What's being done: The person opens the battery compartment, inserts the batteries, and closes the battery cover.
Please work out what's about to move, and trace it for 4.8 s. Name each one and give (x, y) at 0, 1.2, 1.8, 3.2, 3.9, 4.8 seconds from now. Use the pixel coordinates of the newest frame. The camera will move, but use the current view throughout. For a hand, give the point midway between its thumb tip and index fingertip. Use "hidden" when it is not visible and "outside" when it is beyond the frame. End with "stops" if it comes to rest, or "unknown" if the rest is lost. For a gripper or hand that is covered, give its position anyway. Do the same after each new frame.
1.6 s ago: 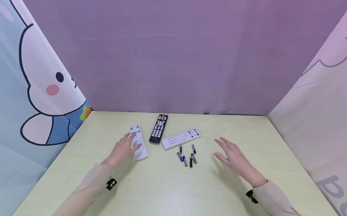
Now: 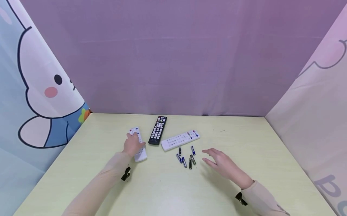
white remote control: (139, 145) (137, 142) (140, 136) (152, 135) (159, 139) (162, 141)
left hand: (138, 139) (135, 136) (136, 132) (147, 134) (154, 140) (155, 142)
right hand: (202, 155) (202, 157) (199, 157) (180, 156) (176, 155) (174, 158)

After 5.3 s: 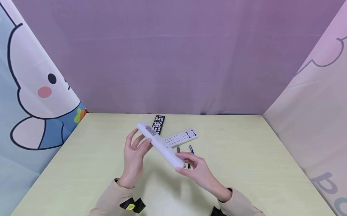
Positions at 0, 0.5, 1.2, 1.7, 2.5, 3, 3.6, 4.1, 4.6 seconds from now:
white remote control: (161, 145) (162, 146) (163, 150) (163, 150) (165, 155) stops
white battery cover: (173, 158) (175, 156) (176, 161) (176, 162) (177, 167) stops
left hand: (143, 135) (141, 134) (142, 136) (142, 137) (146, 139) (148, 139) (148, 139) (150, 139) (152, 139)
right hand: (175, 162) (177, 165) (177, 170) (178, 171) (175, 167) (172, 166) (170, 168) (172, 169) (173, 168)

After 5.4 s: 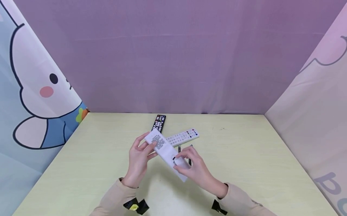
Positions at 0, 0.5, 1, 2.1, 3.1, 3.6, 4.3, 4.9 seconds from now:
white remote control: (167, 154) (166, 154) (165, 154) (163, 156) (150, 159) (146, 160) stops
white battery cover: (181, 163) (181, 163) (180, 163) (197, 149) (216, 145) (216, 147) (216, 151) (215, 152)
left hand: (151, 139) (150, 139) (149, 140) (144, 141) (132, 144) (129, 146) stops
right hand: (175, 163) (175, 163) (174, 162) (193, 147) (212, 145) (214, 147) (213, 151) (213, 153)

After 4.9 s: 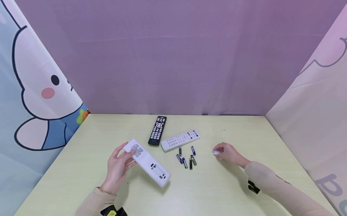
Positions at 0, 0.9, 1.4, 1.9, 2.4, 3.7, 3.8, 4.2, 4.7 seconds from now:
white remote control: (146, 162) (148, 163) (149, 163) (150, 164) (151, 165) (153, 163) stops
left hand: (128, 148) (129, 149) (131, 149) (132, 149) (133, 149) (134, 148) stops
right hand: (214, 154) (208, 149) (198, 148) (193, 148) (190, 148) (190, 146) (190, 147) (191, 147) (187, 150)

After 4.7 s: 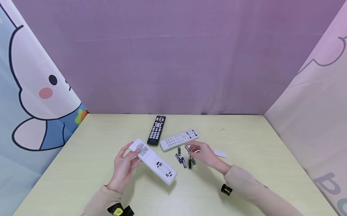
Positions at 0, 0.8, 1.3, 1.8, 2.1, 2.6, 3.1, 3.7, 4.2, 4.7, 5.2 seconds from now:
blue and silver battery: (188, 149) (180, 158) (177, 162) (175, 164) (174, 164) (172, 165) (173, 167) (173, 168) stops
right hand: (186, 150) (179, 159) (176, 164) (174, 167) (173, 167) (173, 167) (178, 167) (176, 168) stops

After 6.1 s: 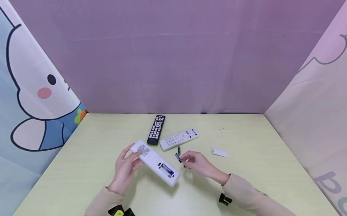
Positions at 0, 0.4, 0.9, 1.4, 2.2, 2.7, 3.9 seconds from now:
right hand: (181, 162) (186, 159) (191, 157) (191, 157) (190, 158) (191, 158) (189, 155)

